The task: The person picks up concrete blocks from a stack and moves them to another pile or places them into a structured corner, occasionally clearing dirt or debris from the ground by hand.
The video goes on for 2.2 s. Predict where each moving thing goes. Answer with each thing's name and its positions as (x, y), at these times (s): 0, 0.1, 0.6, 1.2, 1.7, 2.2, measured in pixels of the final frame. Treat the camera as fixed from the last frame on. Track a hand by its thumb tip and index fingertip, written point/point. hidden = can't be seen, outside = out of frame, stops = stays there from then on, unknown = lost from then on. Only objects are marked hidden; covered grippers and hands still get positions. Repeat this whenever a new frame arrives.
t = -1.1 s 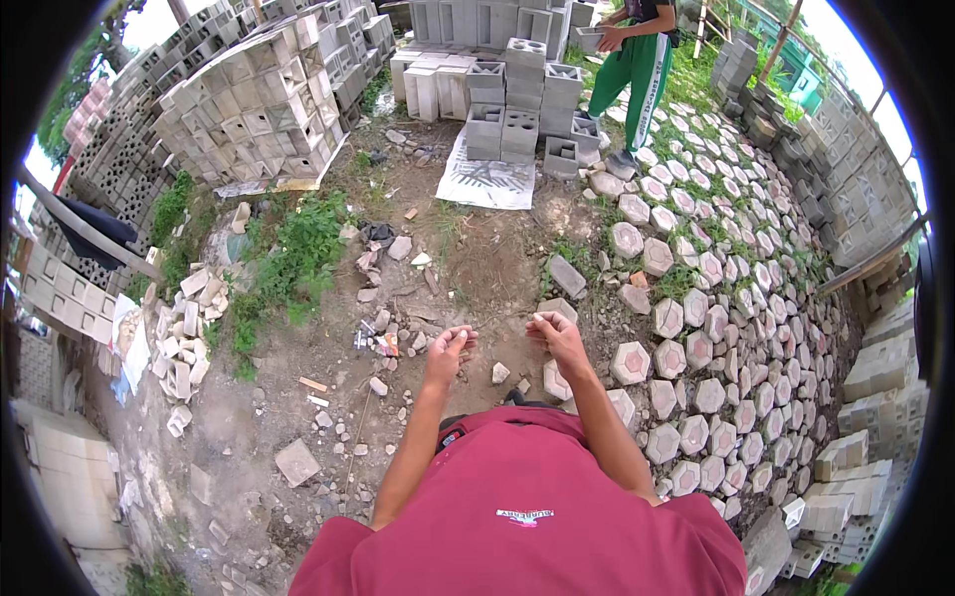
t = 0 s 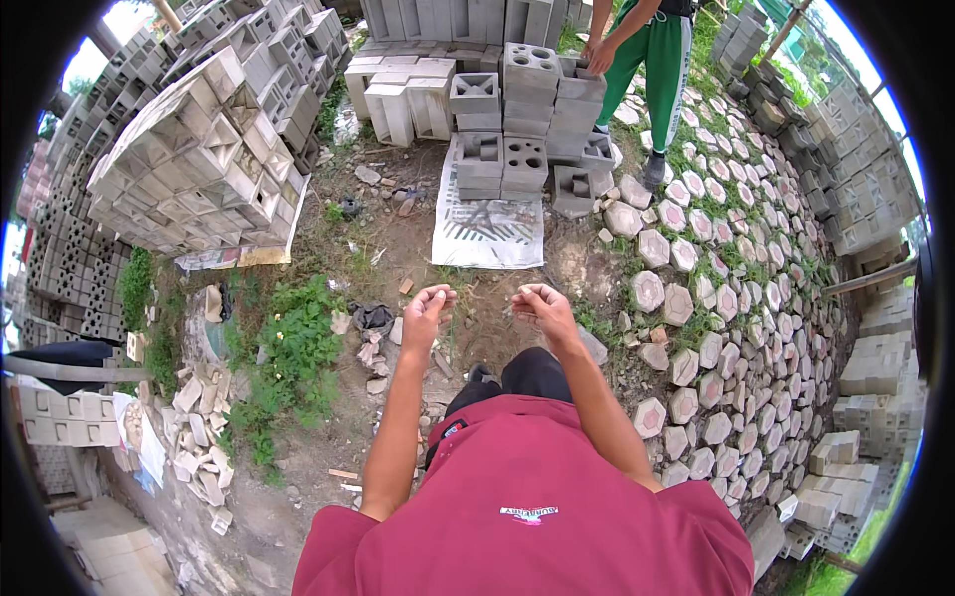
left hand: (443, 293)/(450, 289) (437, 266)/(444, 262) (440, 191)/(444, 193) (467, 168)/(452, 171) (467, 165)/(457, 163) (462, 144)/(456, 143)
right hand: (528, 290)/(523, 293) (528, 268)/(522, 271) (515, 167)/(513, 174) (509, 160)/(519, 163) (501, 155)/(512, 156) (506, 134)/(516, 138)

